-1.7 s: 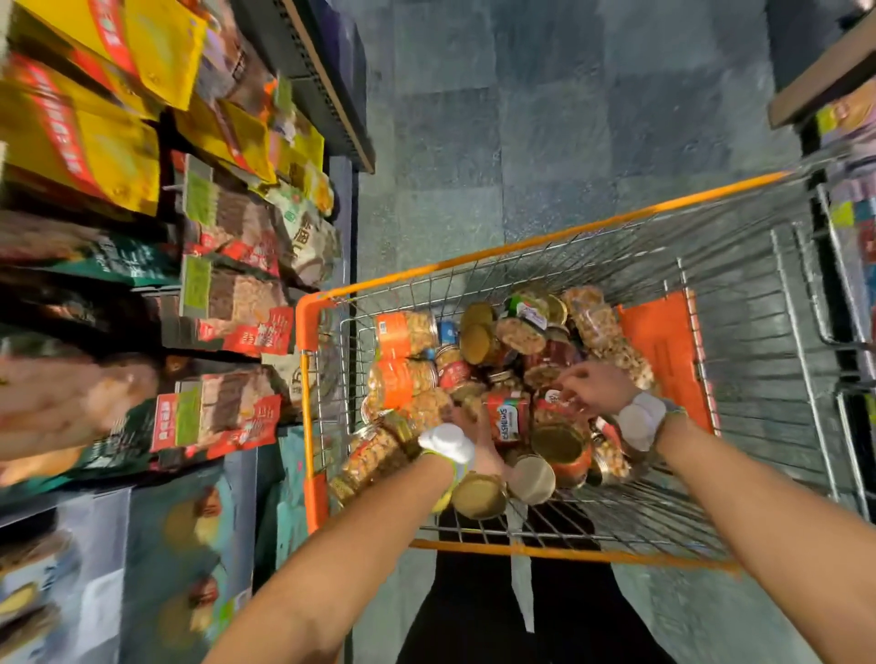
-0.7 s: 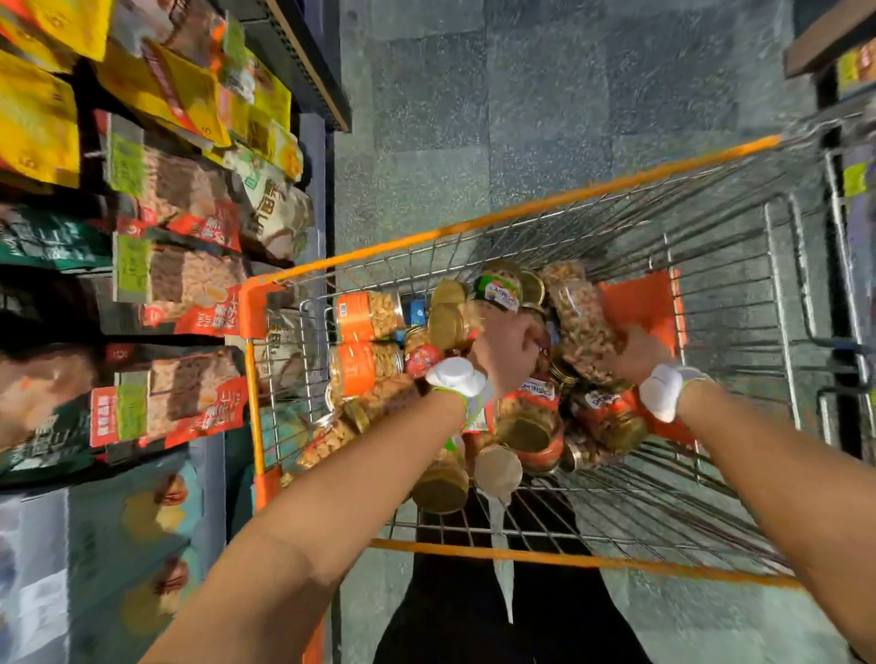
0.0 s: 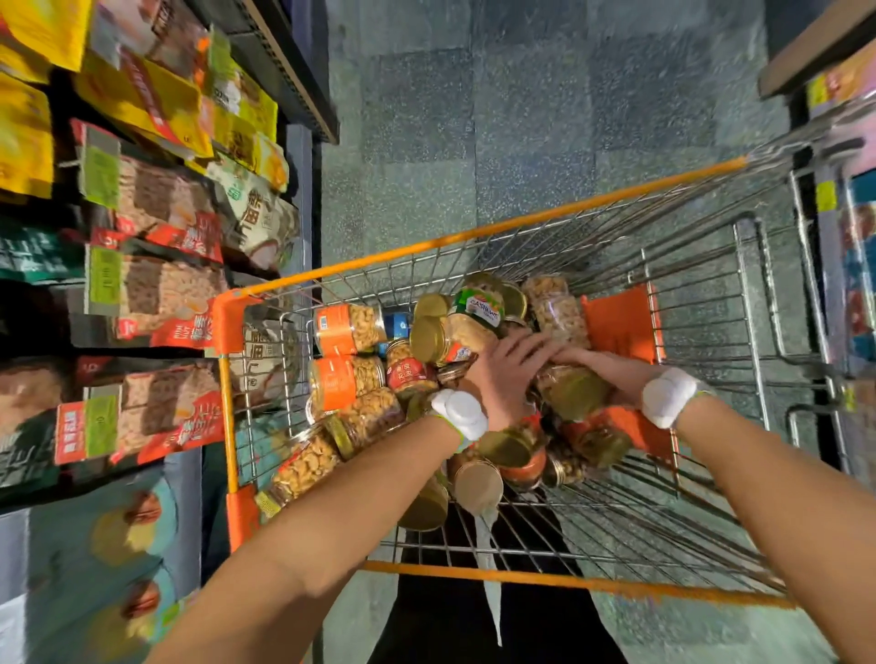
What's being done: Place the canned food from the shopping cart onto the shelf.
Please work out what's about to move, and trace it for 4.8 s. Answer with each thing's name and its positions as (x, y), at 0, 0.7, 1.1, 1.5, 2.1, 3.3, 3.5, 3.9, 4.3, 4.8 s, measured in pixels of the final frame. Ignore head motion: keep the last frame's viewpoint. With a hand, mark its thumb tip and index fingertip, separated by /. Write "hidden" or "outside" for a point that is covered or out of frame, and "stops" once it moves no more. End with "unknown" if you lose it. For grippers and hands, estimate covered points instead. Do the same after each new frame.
dark green label pistachio jar: (571, 386) (506, 321) (493, 321) (482, 312) (462, 319) hidden hidden hidden hidden hidden
left hand: (541, 406)/(552, 349) (515, 320)/(473, 296) (512, 325)/(475, 309) (504, 314)/(471, 298) (482, 318)/(441, 299) unknown
right hand: (554, 364)/(554, 374) (566, 378)/(575, 309) (574, 360)/(560, 298) (554, 321)/(562, 291) (536, 319)/(577, 286) unknown

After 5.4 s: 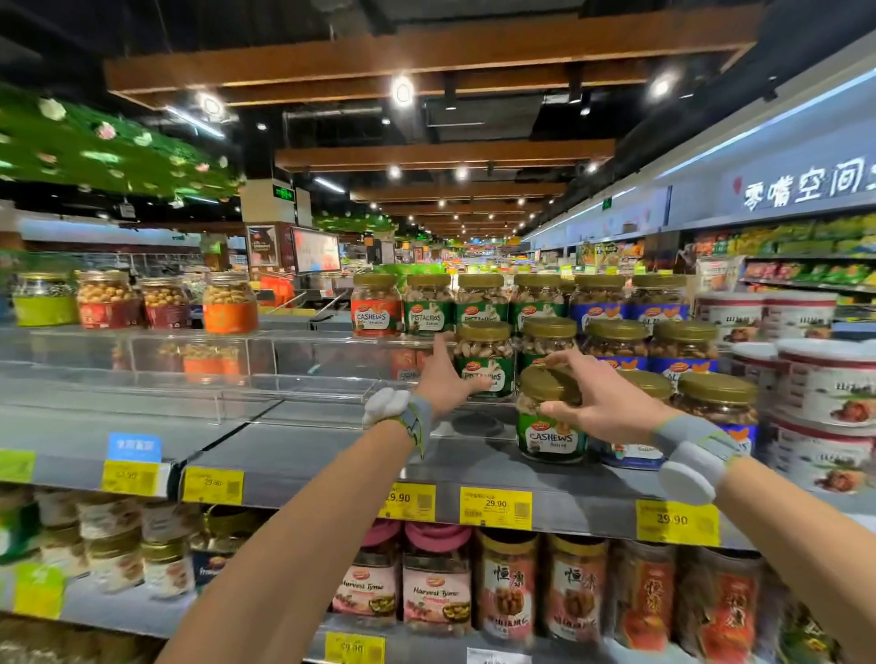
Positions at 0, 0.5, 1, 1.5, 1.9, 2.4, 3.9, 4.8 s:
left hand: (492, 377)/(451, 335) (491, 382)/(446, 338) (544, 442)/(518, 400) (549, 447)/(517, 401) (519, 402)/(518, 390) outside unknown
right hand: (536, 407)/(545, 360) (540, 400)/(544, 361) (535, 405)/(527, 361) (547, 407)/(531, 360) (564, 397)/(568, 364) outside unknown

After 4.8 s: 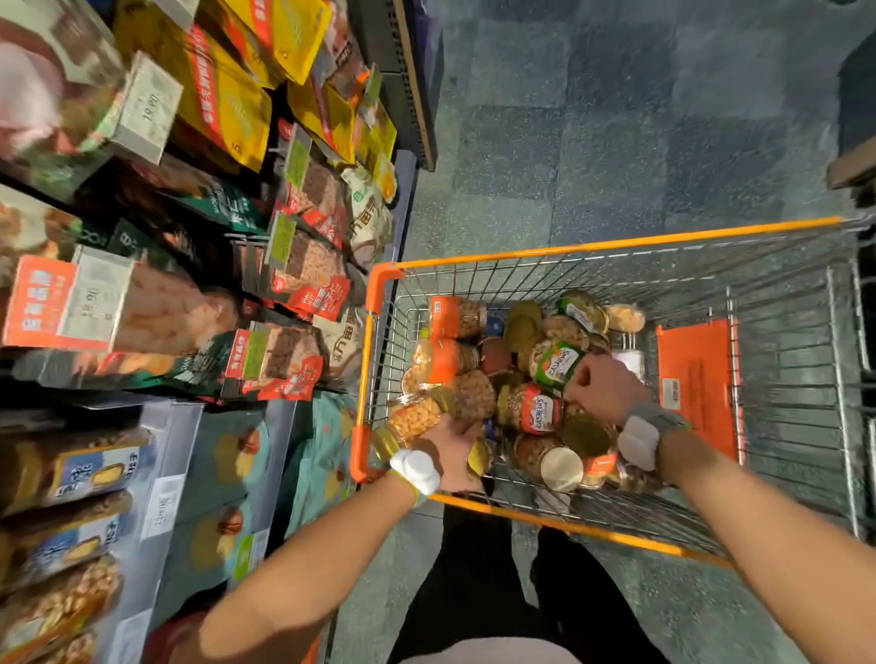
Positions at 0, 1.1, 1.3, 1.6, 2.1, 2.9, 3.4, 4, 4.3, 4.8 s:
dark green label pistachio jar: (472, 453) (468, 409) (466, 396) (451, 366) (300, 534) hidden hidden hidden hidden hidden
green label cashew jar: (556, 366) (543, 361) (537, 365) (526, 341) (403, 452) hidden hidden hidden hidden hidden
left hand: (483, 472)/(479, 435) (492, 358)/(475, 364) (485, 370)/(479, 367) (460, 370)/(451, 347) (320, 574)/(279, 506) unknown
right hand: (570, 391)/(578, 392) (524, 382)/(567, 327) (517, 396)/(538, 367) (504, 364)/(532, 324) (386, 516)/(370, 346) unknown

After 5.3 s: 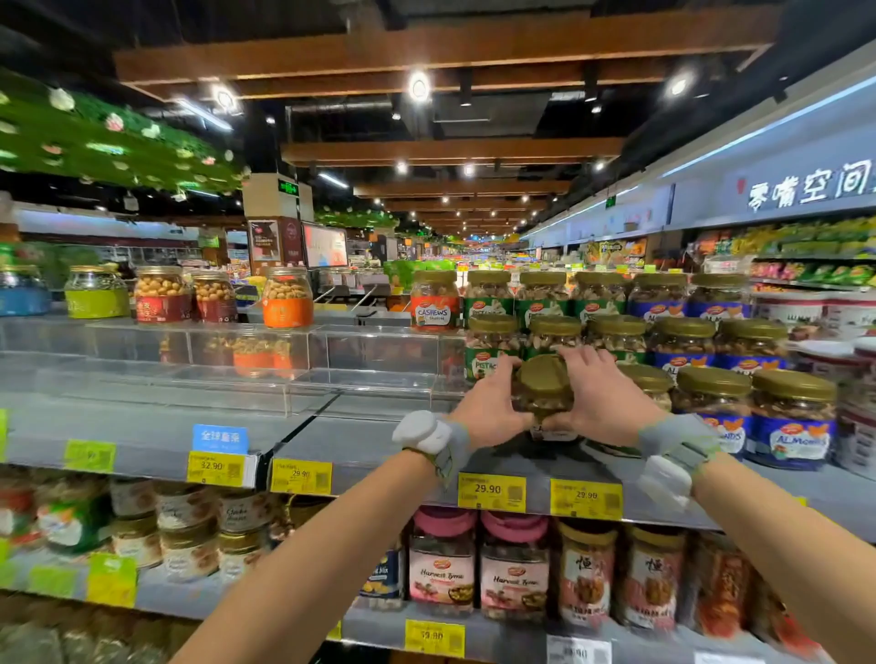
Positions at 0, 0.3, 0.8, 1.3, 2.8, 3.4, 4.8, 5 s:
green label cashew jar: (545, 397) (561, 406) (561, 405) (564, 405) hidden hidden hidden hidden
left hand: (537, 418)/(522, 363) (552, 430)/(523, 379) (564, 426)/(517, 383) (568, 428)/(521, 381) unknown
right hand: (538, 421)/(557, 343) (566, 395)/(554, 348) (617, 413)/(603, 352) (620, 411)/(607, 351) unknown

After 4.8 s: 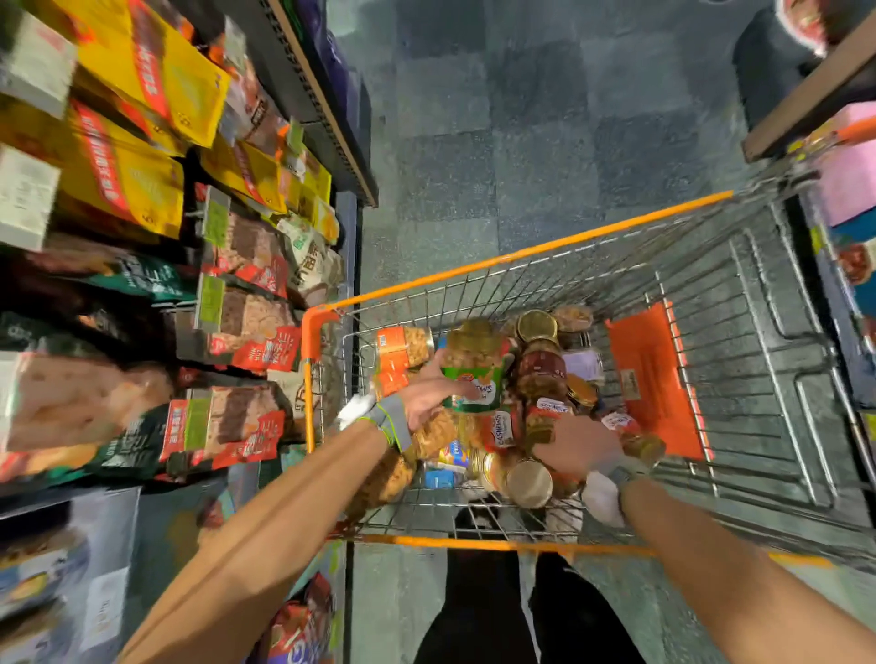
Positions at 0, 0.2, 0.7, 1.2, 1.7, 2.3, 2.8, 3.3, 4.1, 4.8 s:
green label cashew jar: (472, 375) (470, 396) (453, 418) (443, 397) (431, 364) (446, 354) (488, 345) (444, 351) (334, 404) (284, 427)
orange label jar with silver lid: (517, 478) (512, 478) (511, 478) (512, 425) (463, 481) stops
maroon label nut jar: (542, 371) (542, 371) (542, 371) (542, 371) (542, 371) (542, 356) (565, 353) (550, 315) (578, 349) (578, 349)
left hand: (477, 399)/(469, 365) (493, 409)/(471, 377) (477, 428)/(452, 394) (466, 404)/(436, 374) (454, 373)/(435, 345) (465, 361)/(422, 340) (505, 354)/(477, 329) (468, 353)/(433, 341) (356, 404)/(331, 390) (308, 424)/(300, 409)
right hand: (537, 447)/(559, 459) (532, 468)/(551, 472) (484, 463)/(527, 474) (487, 380)/(531, 401) (559, 340)/(576, 356) (524, 357)/(560, 335) (554, 330)/(581, 320) (522, 344)/(537, 305) (427, 394)/(423, 397) (368, 507)/(342, 451)

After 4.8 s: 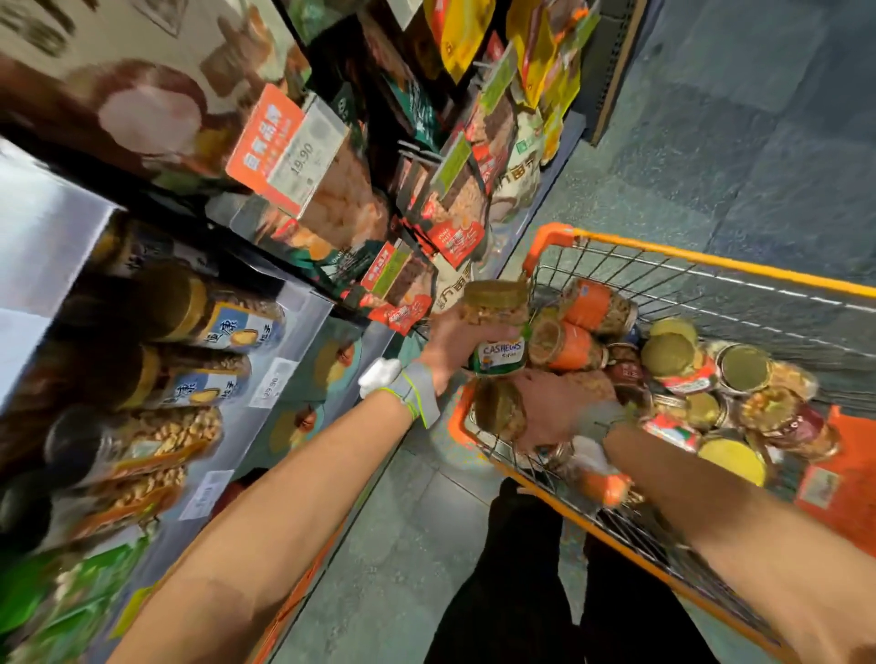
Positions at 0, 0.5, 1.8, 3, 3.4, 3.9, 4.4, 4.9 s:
green label cashew jar: (494, 327) (506, 327) (526, 370) outside hidden hidden hidden hidden
red label cashew jar: (679, 361) (612, 362) (637, 361) (415, 423) outside hidden hidden hidden
left hand: (516, 338)/(505, 318) (531, 337)/(520, 314) (548, 384)/(538, 356) outside unknown
right hand: (511, 440)/(505, 375) (627, 342)/(631, 371) (631, 403)/(636, 352) outside unknown

